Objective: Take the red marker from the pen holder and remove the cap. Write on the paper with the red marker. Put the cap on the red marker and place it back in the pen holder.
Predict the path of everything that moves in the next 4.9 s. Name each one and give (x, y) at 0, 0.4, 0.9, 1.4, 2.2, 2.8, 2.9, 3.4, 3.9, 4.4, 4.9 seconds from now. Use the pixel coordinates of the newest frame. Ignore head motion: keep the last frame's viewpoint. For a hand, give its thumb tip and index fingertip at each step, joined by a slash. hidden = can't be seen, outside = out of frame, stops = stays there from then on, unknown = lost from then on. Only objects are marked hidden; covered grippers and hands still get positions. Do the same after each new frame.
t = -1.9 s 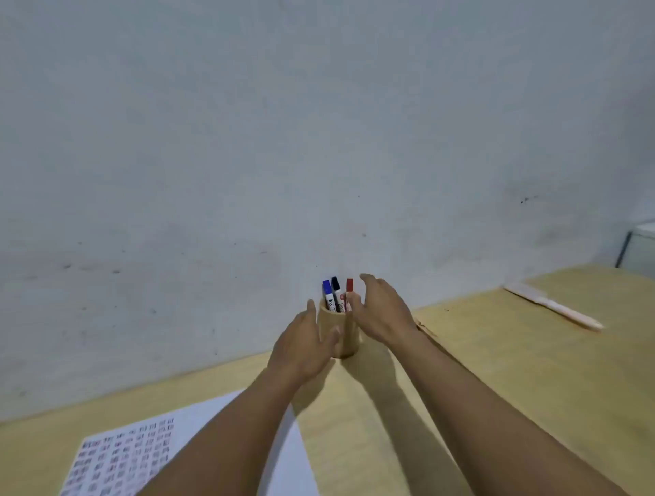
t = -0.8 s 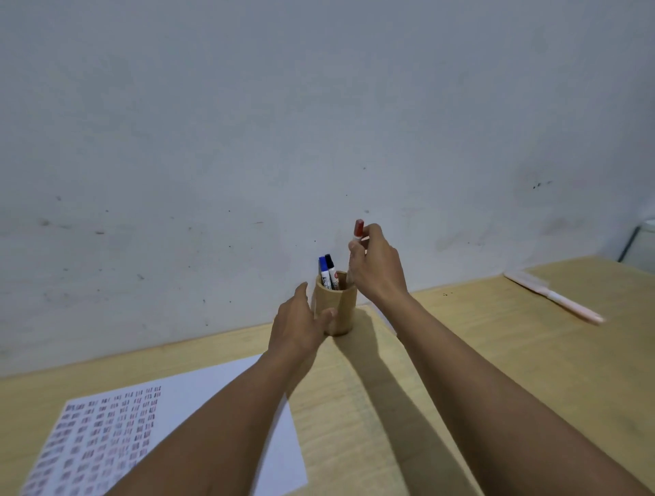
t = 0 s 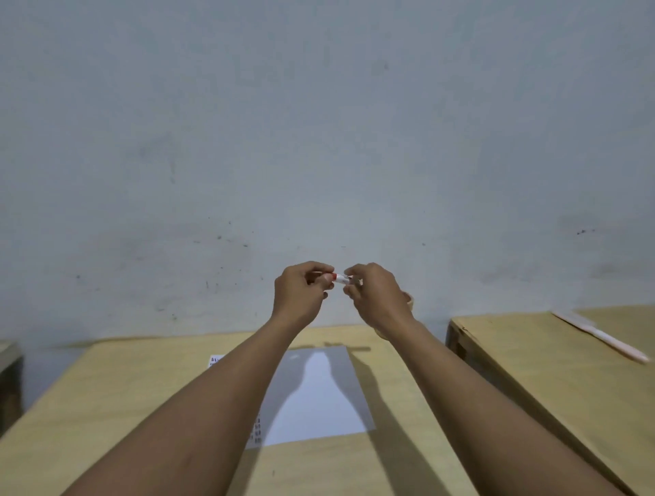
red marker: (353, 281) (332, 291) (305, 301) (285, 321) (294, 357) (291, 364) (290, 364) (297, 358) (293, 350) (294, 335) (304, 330)
red marker cap: (331, 276) (294, 287) (258, 300) (232, 326) (193, 365) (193, 365) (193, 365) (193, 365) (217, 353) (242, 340) (265, 334)
left hand: (326, 276)/(333, 273) (290, 285)/(296, 285) (254, 293)/(260, 303) (192, 350)/(194, 351) (186, 389)/(189, 371) (188, 393)/(189, 372) (188, 393)/(189, 372) (182, 378)/(177, 365) (187, 367)/(196, 362) (237, 334)/(241, 334) (259, 330)/(265, 331)
right hand: (352, 282)/(347, 272) (311, 281)/(301, 295) (284, 296)/(280, 301) (263, 321)/(259, 329) (274, 371)/(280, 381) (271, 379)/(284, 395) (271, 380)/(282, 396) (274, 367)/(281, 378) (279, 353)/(274, 362) (281, 331)/(274, 339) (287, 325)/(285, 335)

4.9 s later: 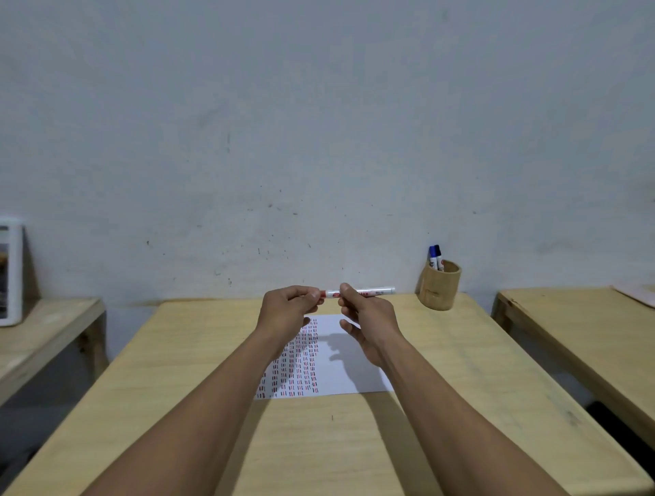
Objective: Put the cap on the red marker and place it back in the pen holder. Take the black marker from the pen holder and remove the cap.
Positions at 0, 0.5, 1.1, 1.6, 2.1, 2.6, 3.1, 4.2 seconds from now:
red marker: (358, 292) (360, 292) (449, 254) (450, 255) (437, 267) stops
red marker cap: (320, 295) (342, 286) (443, 233) (456, 239) (435, 258) stops
black marker: (440, 264) (440, 264) (440, 264) (440, 264) (440, 264) (449, 257) (452, 248) (376, 283)
black marker cap: (437, 251) (437, 251) (437, 251) (437, 251) (437, 251) (451, 240) (445, 220) (339, 277)
left hand: (315, 291)/(320, 292) (340, 280)/(343, 281) (407, 260)/(405, 253) (446, 298)/(438, 281) (451, 296)/(437, 278) (453, 295)/(437, 277) (419, 281)/(407, 261) (335, 272)/(339, 277)
right hand: (341, 287)/(339, 296) (362, 291)/(363, 284) (447, 251)/(441, 256) (451, 253)/(451, 252) (443, 263)/(439, 258) (449, 251)/(452, 249) (451, 231)/(449, 230) (351, 271)/(346, 282)

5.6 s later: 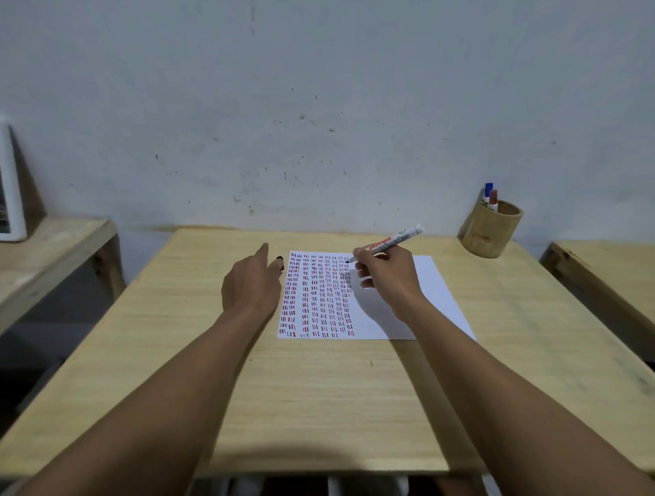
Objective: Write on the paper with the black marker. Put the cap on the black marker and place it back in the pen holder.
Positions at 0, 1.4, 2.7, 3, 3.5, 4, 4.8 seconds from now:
black marker: (386, 243) (379, 265) (401, 235) (425, 227) (440, 219) (452, 220) (512, 190)
black marker cap: (279, 261) (279, 263) (330, 234) (364, 224) (380, 221) (397, 215) (498, 164)
left hand: (274, 256)/(263, 243) (270, 284)/(268, 265) (325, 225)/(329, 227) (359, 218)/(361, 220) (378, 211)/(376, 217) (396, 211)/(396, 217) (492, 148)/(497, 172)
right hand: (360, 250)/(358, 256) (359, 278)/(371, 289) (385, 229)/(377, 236) (407, 218)/(398, 226) (421, 211)/(410, 219) (431, 209)/(422, 218) (505, 193)/(504, 198)

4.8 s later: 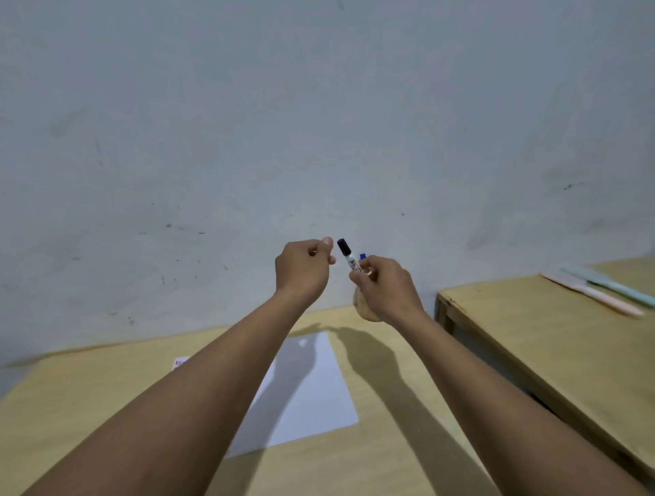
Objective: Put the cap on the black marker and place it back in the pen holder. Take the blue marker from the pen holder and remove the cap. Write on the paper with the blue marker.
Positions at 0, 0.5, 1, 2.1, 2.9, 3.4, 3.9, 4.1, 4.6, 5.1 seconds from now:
black marker: (356, 269) (389, 246) (375, 270) (375, 273) hidden hidden hidden hidden hidden hidden
black marker cap: (344, 246) (401, 225) (373, 258) (362, 258) stops
blue marker: hidden hidden hidden (375, 246) (321, 245) (280, 281) (257, 302) (239, 329) (246, 323) (259, 341)
blue marker cap: (362, 257) (362, 257) (362, 257) (379, 226) (310, 228) (257, 282) (203, 309) (160, 363) (152, 384) (149, 391)
left hand: (328, 237)/(339, 256) (382, 299)/(359, 279) (390, 299)/(375, 284) (389, 303)/(375, 286) (275, 252)/(282, 231) (241, 280)/(249, 278) (187, 305)/(194, 303) (148, 353)/(159, 350) (149, 386)/(145, 365) (134, 421)/(143, 392)
right hand: (355, 271)/(356, 275) (390, 238)/(390, 243) (388, 266)/(377, 270) (379, 226)/(379, 232) (318, 237)/(311, 236) (271, 284)/(271, 286) (260, 307)/(246, 311) (226, 314)/(219, 332) (228, 353)/(226, 351) (231, 372)/(239, 372)

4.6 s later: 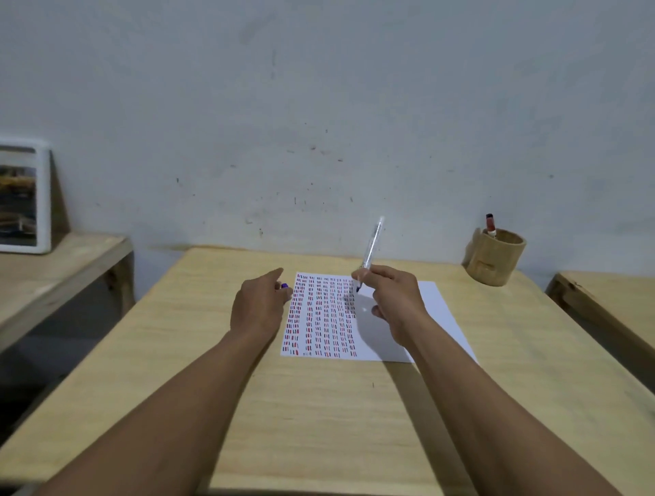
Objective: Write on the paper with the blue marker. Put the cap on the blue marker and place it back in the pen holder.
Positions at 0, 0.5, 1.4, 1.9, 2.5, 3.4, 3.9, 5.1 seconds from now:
blue marker: (370, 254) (381, 273) (388, 291) (388, 291) (399, 276) (428, 262) (441, 253) (542, 214)
blue marker cap: (283, 286) (284, 291) (284, 291) (284, 291) (284, 289) (370, 261) (389, 249) (563, 179)
left hand: (286, 286)/(279, 269) (275, 310)/(277, 291) (274, 312)/(276, 291) (275, 312)/(276, 292) (287, 289)/(294, 279) (361, 254)/(369, 257) (385, 244)/(389, 246) (503, 249)/(487, 235)
right hand: (361, 273)/(357, 272) (361, 291)/(368, 294) (366, 302)/(371, 316) (366, 305)/(376, 317) (375, 275)/(374, 286) (414, 256)/(402, 263) (422, 242)/(408, 252) (551, 202)/(550, 193)

